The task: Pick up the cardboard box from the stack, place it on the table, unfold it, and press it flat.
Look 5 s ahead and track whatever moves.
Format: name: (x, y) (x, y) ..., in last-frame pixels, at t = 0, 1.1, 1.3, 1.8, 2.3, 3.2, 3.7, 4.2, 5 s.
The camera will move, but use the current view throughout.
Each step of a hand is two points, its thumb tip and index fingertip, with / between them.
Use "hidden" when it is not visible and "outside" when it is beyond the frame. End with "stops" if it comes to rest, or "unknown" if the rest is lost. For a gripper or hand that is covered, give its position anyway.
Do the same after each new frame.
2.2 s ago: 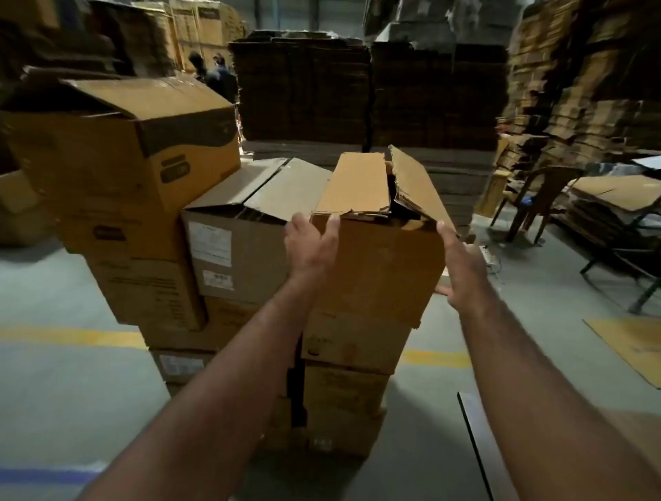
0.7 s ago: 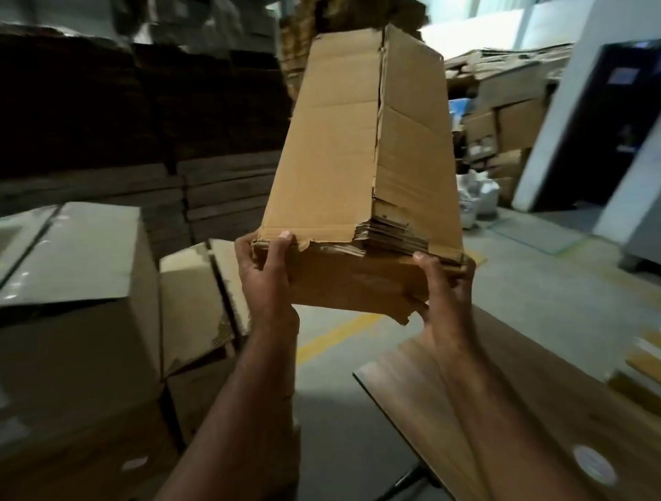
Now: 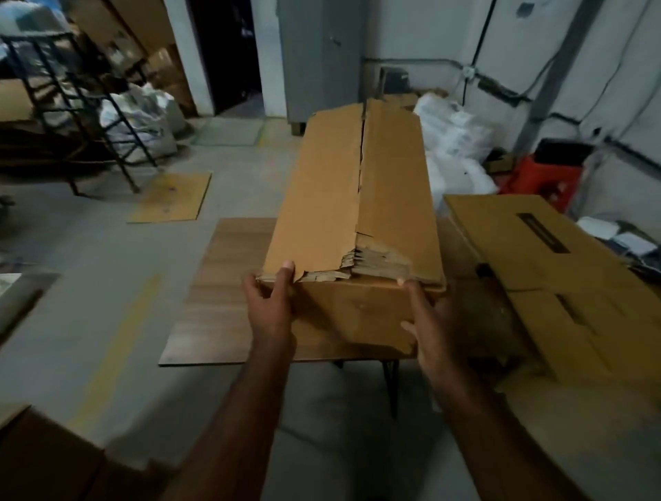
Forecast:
long brown cardboard box: (356, 227) (386, 233) (381, 225) (347, 229) (363, 235) (376, 232) (380, 240) (372, 233) (348, 239)
left hand: (289, 260)/(272, 269) (329, 290)/(325, 293) (314, 307)/(300, 291) (339, 302)/(316, 289) (349, 295)/(329, 275) (327, 296)/(335, 306) (346, 224)/(315, 219) (337, 190)/(301, 183) (322, 244)/(299, 229)
right hand: (403, 277)/(428, 269) (420, 251)/(444, 228) (345, 257)/(365, 220) (310, 272)/(329, 235) (394, 289)/(422, 274) (348, 302)/(342, 261) (415, 222)/(431, 227) (359, 267)/(383, 270) (337, 243)/(359, 228)

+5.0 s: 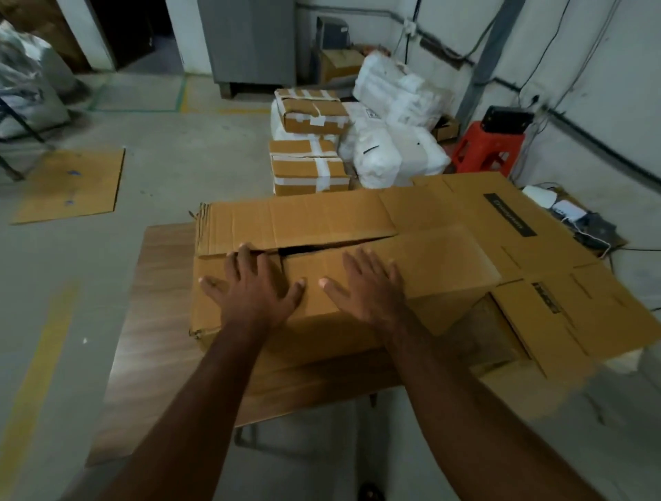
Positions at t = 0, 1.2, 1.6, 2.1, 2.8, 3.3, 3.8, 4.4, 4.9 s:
long brown cardboard box: (336, 269) (368, 264) (369, 258) (344, 256) (299, 277) (312, 295) (312, 302) (339, 290) (365, 279)
left hand: (304, 282)/(268, 259) (289, 244)/(227, 240) (245, 215)/(236, 228) (117, 239)/(86, 197) (136, 197)/(192, 222) (228, 292)/(211, 266) (295, 293)/(278, 261) (323, 282)/(297, 253) (328, 283)/(298, 243)
right hand: (324, 278)/(346, 250) (298, 219)/(305, 207) (307, 207)/(309, 200) (303, 228)/(300, 212) (303, 209)/(320, 235) (292, 372)/(309, 298) (339, 286)/(355, 275) (455, 261)/(479, 240) (350, 254)/(352, 207)

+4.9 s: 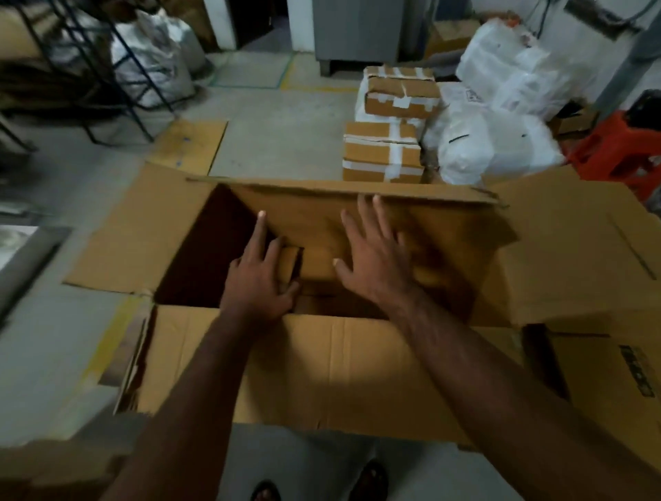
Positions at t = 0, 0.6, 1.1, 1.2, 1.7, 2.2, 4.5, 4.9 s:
long brown cardboard box: (346, 289) (334, 269) (326, 265) (325, 265) (328, 275) (319, 263) (301, 282) (300, 243)
left hand: (302, 284)/(281, 235) (305, 283)/(284, 238) (302, 282)/(288, 241) (299, 279)/(285, 239) (300, 268)/(288, 247) (305, 324)/(297, 301) (217, 218)/(186, 172) (275, 337)/(269, 258)
right hand: (334, 258)/(348, 205) (334, 181)/(346, 130) (334, 105)/(355, 112) (343, 112)/(365, 93) (321, 189)/(338, 176) (332, 335)/(350, 314) (394, 241)/(453, 198) (291, 336)/(313, 261)

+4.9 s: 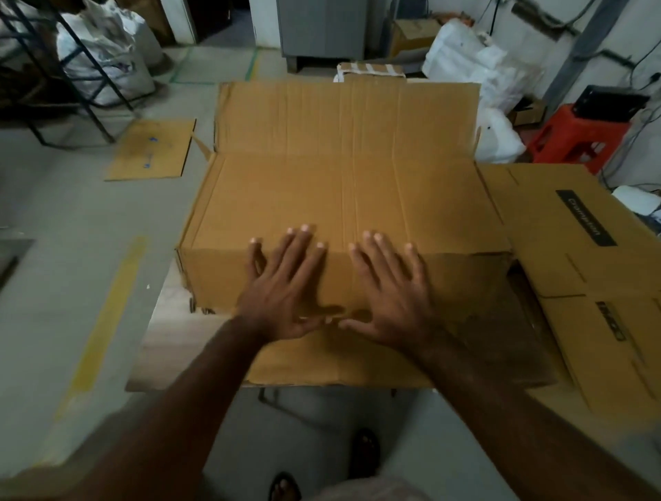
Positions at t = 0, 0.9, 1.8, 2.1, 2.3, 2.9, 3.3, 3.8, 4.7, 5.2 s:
long brown cardboard box: (346, 227) (346, 243) (351, 251) (350, 245) (339, 250) (359, 258) (382, 251) (362, 249) (273, 269) (276, 246)
left hand: (332, 316)/(317, 244) (304, 333)/(335, 259) (350, 254)/(353, 195) (343, 233)/(351, 185) (333, 231)/(345, 189) (349, 238)/(365, 198) (311, 230)/(303, 170) (192, 241)/(171, 223) (134, 316)/(126, 301) (252, 355)/(245, 349)
right hand: (342, 316)/(360, 244) (359, 330)/(360, 263) (365, 250)/(385, 192) (419, 252)/(423, 195) (476, 269)/(481, 217) (449, 250)/(468, 193) (378, 233)/(369, 187) (357, 241)/(353, 189) (222, 319)/(246, 295) unknown

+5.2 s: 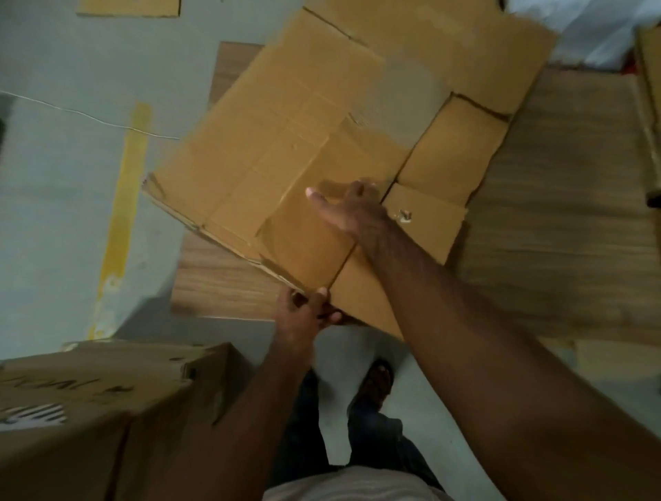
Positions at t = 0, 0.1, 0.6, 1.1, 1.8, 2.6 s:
long brown cardboard box: (356, 145) (366, 154) (427, 184) (424, 179) (393, 219) outside
left hand: (322, 292)/(309, 281) (370, 303)/(361, 292) (491, 345)/(475, 302) (372, 307)/(355, 263) (274, 308)/(247, 310) (572, 351)/(508, 316)

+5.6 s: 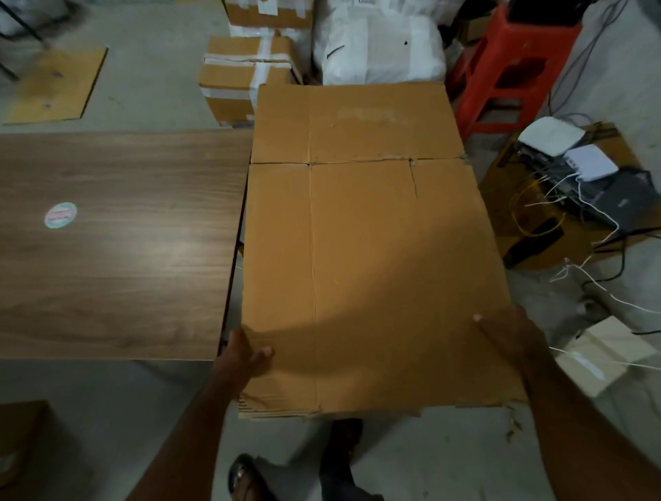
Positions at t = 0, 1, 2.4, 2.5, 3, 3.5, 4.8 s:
left hand: (279, 349)/(251, 329) (186, 342)/(181, 352) unknown
right hand: (470, 312)/(502, 309) (273, 318)/(296, 284) unknown

